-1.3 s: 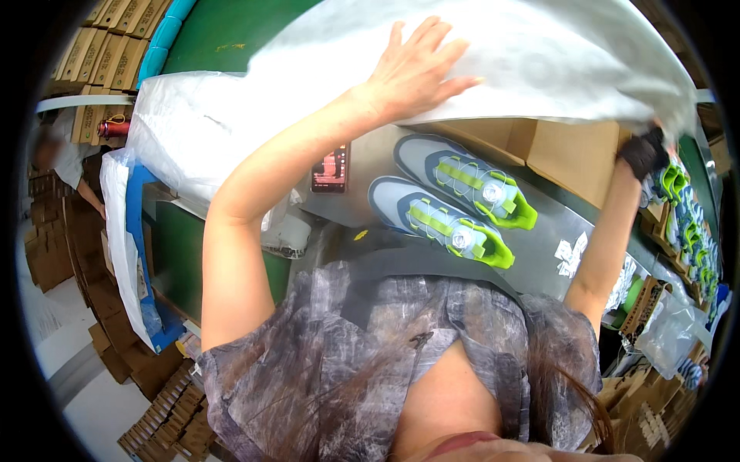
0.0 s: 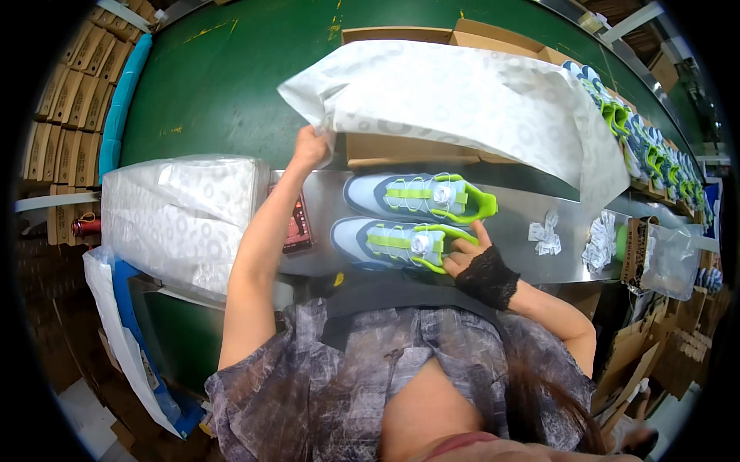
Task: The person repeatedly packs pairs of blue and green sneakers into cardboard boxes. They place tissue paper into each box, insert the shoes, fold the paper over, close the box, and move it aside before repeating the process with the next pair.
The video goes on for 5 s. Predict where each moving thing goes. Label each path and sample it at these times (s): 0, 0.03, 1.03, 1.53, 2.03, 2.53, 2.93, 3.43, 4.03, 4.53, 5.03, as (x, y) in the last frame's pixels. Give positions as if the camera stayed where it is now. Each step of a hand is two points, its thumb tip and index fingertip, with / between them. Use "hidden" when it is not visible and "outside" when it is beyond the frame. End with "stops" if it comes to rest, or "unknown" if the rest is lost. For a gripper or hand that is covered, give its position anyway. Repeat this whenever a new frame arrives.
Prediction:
white patterned tissue paper sheet: (457, 102) (445, 98) (425, 67) (411, 67) (411, 67) (411, 67) hidden hidden hidden hidden hidden
blue and green sneaker: (419, 198) (419, 198) (419, 198) (431, 201) (416, 203) (390, 95) hidden hidden hidden hidden hidden
brown cardboard shoe box: (439, 144) (439, 144) (439, 144) (439, 144) (439, 144) (420, 85) (390, 67) (391, 86) (404, 136) (188, 314) (213, 395)
left hand: (322, 130)/(320, 134) (317, 128)/(314, 133) (391, 95)/(380, 81) (413, 215)/(408, 177) (379, 235)/(376, 190) (394, 89)/(382, 105) (311, 90)/(327, 95) (349, 103)/(348, 111) (337, 158)/(367, 151) (186, 360)/(188, 323) (358, 230)/(364, 225)
right hand: (457, 268)/(460, 262) (459, 267)/(462, 261) (445, 91)/(460, 60) (522, 174)/(521, 169) (485, 191)/(480, 184) (463, 162)/(472, 153) (450, 138)/(446, 114) (450, 153)/(426, 126) (506, 198)/(520, 171) (531, 217)/(540, 206) (545, 224)/(549, 220)

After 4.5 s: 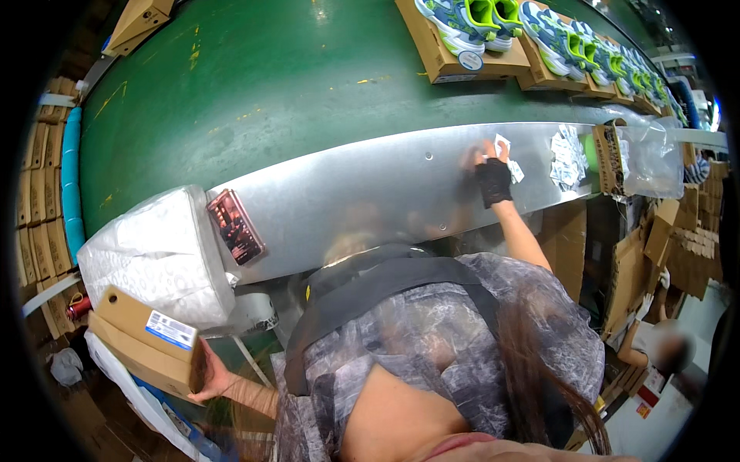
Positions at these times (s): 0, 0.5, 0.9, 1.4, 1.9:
brown cardboard shoe box: (148, 341) (174, 406) (174, 406) hidden hidden
small white desiccant packet: hidden hidden hidden (390, 186) (343, 195)
left hand: (181, 390)/(177, 356) (293, 219)/(300, 213) (355, 193)/(359, 192) (388, 189)/(398, 188) (339, 192)/(349, 191)
right hand: (479, 155)/(486, 141) (496, 158)/(500, 152) (484, 169)/(486, 157) (402, 211)/(400, 197) (489, 149)/(494, 133)

